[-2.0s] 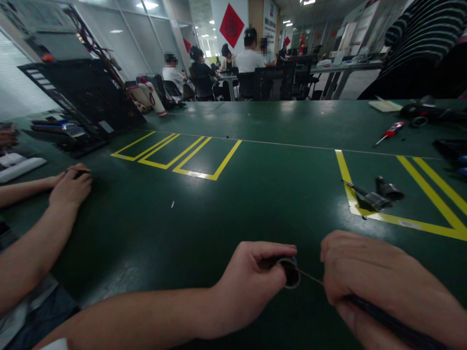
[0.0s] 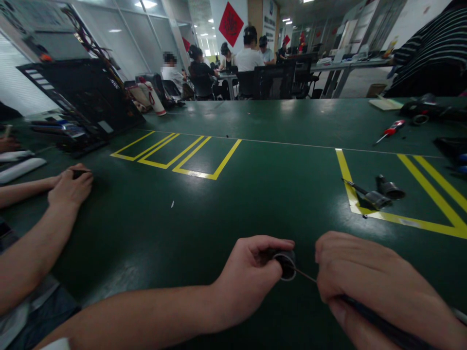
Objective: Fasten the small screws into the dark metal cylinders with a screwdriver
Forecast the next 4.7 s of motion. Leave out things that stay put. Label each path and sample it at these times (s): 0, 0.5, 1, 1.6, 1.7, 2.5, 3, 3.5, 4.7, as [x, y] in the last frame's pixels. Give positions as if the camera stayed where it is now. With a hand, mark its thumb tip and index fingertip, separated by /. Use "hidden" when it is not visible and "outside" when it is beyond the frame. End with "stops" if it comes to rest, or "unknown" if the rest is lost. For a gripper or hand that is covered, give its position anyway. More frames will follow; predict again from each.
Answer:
dark metal cylinder: [283, 263] [282, 261] [283, 261] [278, 186] [278, 176] [281, 185] [288, 196] [284, 190] [283, 191]
purple-handled screwdriver: [349, 301] [351, 296] [359, 288] [349, 195] [349, 194] [329, 199] [324, 216] [321, 202] [321, 208]
left hand: [286, 266]/[297, 246] [287, 265]/[296, 245] [288, 261]/[296, 244] [291, 199]/[284, 184] [293, 185]/[284, 174] [295, 190]/[287, 187] [286, 193]/[289, 198] [292, 192]/[288, 193] [286, 192]/[288, 194]
right hand: [339, 290]/[338, 322] [341, 288]/[334, 311] [343, 281]/[345, 305] [359, 194]/[360, 193] [358, 192]/[361, 191] [329, 197]/[324, 199] [313, 213]/[307, 217] [319, 200]/[313, 201] [311, 207]/[302, 202]

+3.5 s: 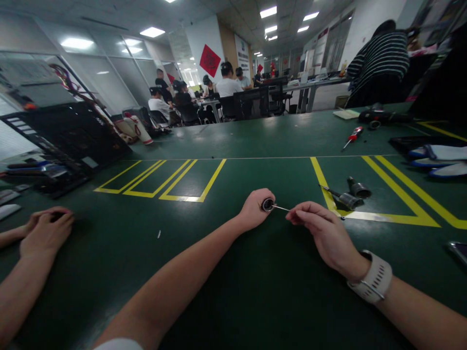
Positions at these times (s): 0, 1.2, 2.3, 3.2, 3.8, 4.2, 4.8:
dark metal cylinder: [268, 204] [268, 206] [267, 204] [269, 208] [265, 211] [268, 215] [261, 201]
purple-handled screwdriver: [298, 213] [299, 219] [298, 214] [294, 232] [312, 225] [315, 222] [294, 219]
left hand: [275, 205]/[272, 207] [271, 206]/[272, 208] [274, 206]/[271, 207] [267, 206]/[271, 208] [278, 227]/[280, 219] [278, 230]/[280, 222] [274, 206]/[267, 204]
right hand: [296, 211]/[291, 213] [289, 219]/[282, 215] [299, 211]/[293, 212] [289, 232]/[279, 229] [303, 217]/[300, 223] [316, 212]/[314, 217] [286, 220]/[279, 215]

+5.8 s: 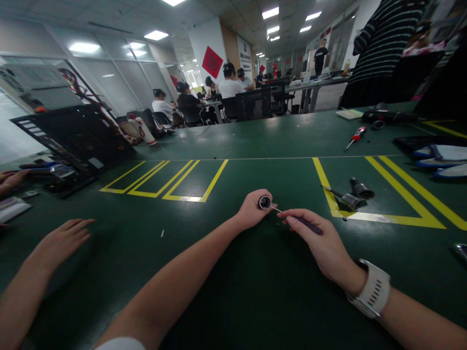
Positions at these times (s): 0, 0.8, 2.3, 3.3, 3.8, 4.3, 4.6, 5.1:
dark metal cylinder: [264, 202] [265, 205] [267, 208] [266, 206] [267, 208] [270, 210] [267, 205] [266, 204]
purple-handled screwdriver: [296, 219] [300, 218] [303, 214] [311, 218] [291, 228] [298, 219] stops
right hand: [289, 219]/[282, 213] [293, 215]/[287, 214] [301, 211]/[297, 212] [306, 216]/[300, 218] [284, 230]/[272, 222] [292, 215]/[286, 216] [293, 212]/[287, 212] [291, 214]/[283, 213]

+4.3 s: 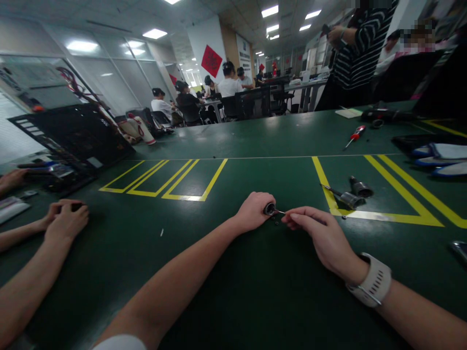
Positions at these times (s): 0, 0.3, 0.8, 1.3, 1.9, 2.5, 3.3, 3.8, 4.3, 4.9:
right hand: [291, 214]/[285, 215] [292, 211]/[286, 210] [290, 213]/[282, 212] [286, 220]/[279, 217] [291, 212]/[284, 212] [294, 212]/[288, 212] [294, 213]/[288, 214] [289, 218]/[284, 221] [296, 214]/[290, 216] [299, 214]/[295, 216]

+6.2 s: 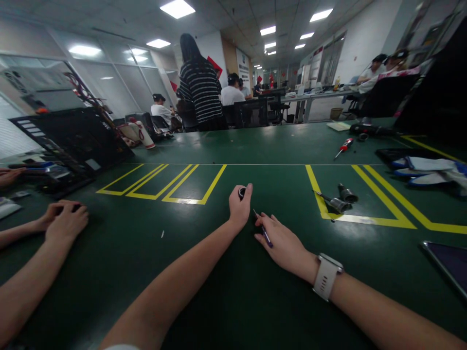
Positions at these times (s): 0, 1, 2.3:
dark metal cylinder: [242, 193] hidden [275, 297]
purple-handled screwdriver: [263, 229] outside [367, 340]
left hand: [252, 187]/[250, 195] outside [288, 327]/[293, 285]
right hand: [258, 238]/[254, 229] outside [336, 322]/outside

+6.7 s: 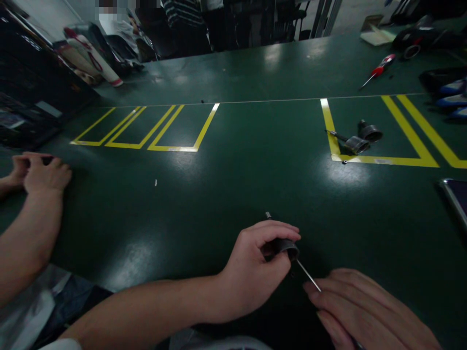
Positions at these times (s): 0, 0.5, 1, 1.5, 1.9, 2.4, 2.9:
dark metal cylinder: [283, 250] [281, 241] [282, 236] [289, 240] [291, 246] [289, 245] [287, 240]
purple-handled screwdriver: [332, 306] [351, 307] [372, 308] [380, 289] [364, 310] [382, 297] [364, 255]
small dark screw: hidden [306, 281] [307, 281] [296, 245] hidden hidden hidden
left hand: [287, 252]/[305, 243] [291, 247]/[296, 229] [294, 249]/[287, 224] [301, 251]/[301, 225] [301, 257]/[304, 234] [296, 254]/[303, 233] [295, 249]/[298, 226]

